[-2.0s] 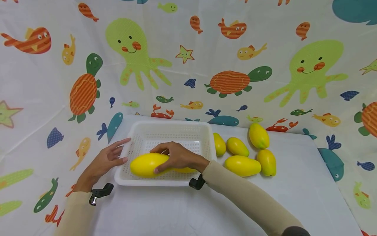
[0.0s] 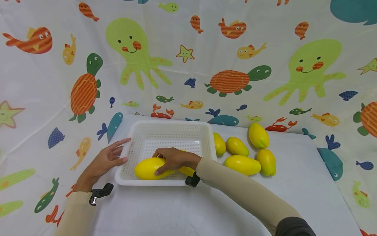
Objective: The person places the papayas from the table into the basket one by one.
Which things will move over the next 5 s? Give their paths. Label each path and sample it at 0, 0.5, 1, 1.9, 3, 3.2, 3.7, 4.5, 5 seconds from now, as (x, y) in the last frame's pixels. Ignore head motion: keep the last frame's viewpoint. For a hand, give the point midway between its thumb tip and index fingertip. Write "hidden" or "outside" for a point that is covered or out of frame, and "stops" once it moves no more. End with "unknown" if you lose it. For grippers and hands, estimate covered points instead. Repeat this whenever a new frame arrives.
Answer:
large yellow papaya: (154, 168) (154, 169) (152, 170) (156, 161) stops
right hand: (150, 169) (151, 168) (151, 167) (151, 160) (185, 148) (195, 143) (219, 141) (234, 151) (237, 155)

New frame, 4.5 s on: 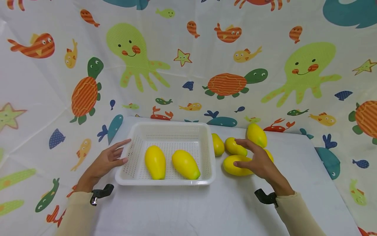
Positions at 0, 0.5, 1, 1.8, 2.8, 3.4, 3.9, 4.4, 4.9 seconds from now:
large yellow papaya: (239, 166) (239, 166) (239, 166) (239, 167) (236, 167) (239, 160) (236, 154) (230, 149) (221, 144)
right hand: (231, 152) (235, 156) (235, 159) (235, 166) (234, 167) (238, 160) (235, 154) (229, 149) (220, 144)

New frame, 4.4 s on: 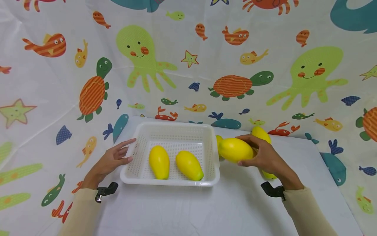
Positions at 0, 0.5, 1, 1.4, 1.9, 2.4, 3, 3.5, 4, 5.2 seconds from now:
large yellow papaya: (236, 150) (228, 145) (219, 141) (213, 139) (206, 137) (201, 135) (197, 133) (196, 133) (193, 137) (194, 143)
right hand: (233, 150) (225, 146) (217, 142) (210, 140) (203, 138) (198, 135) (194, 132) (193, 133) (190, 136) (190, 142)

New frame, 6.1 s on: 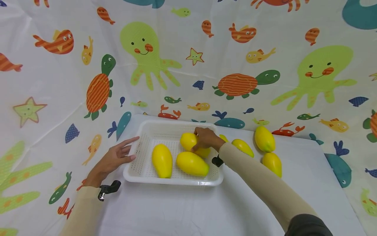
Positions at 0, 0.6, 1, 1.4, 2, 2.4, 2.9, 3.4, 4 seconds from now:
right hand: (190, 143) (191, 140) (193, 136) (196, 130) (211, 123) (217, 127) (220, 135) (219, 140) (216, 143)

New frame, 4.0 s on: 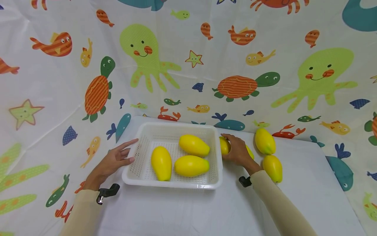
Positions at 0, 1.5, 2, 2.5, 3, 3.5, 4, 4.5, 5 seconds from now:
small yellow papaya: (224, 147) (231, 138) (229, 132) (222, 130) (207, 130) (192, 131) (182, 135) (174, 139) (171, 143)
right hand: (216, 145) (226, 138) (225, 132) (216, 129) (202, 131) (187, 132) (176, 136) (169, 141) (166, 145)

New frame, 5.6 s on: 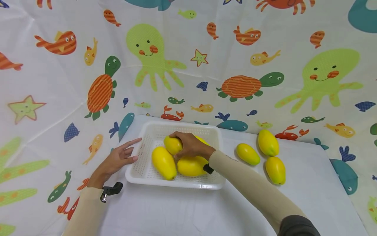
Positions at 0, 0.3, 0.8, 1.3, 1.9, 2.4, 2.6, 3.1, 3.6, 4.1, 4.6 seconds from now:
right hand: (167, 148) (165, 149) (165, 148) (166, 149) (176, 137) (186, 132) (191, 130) (207, 126) (226, 126) (236, 134) (240, 142)

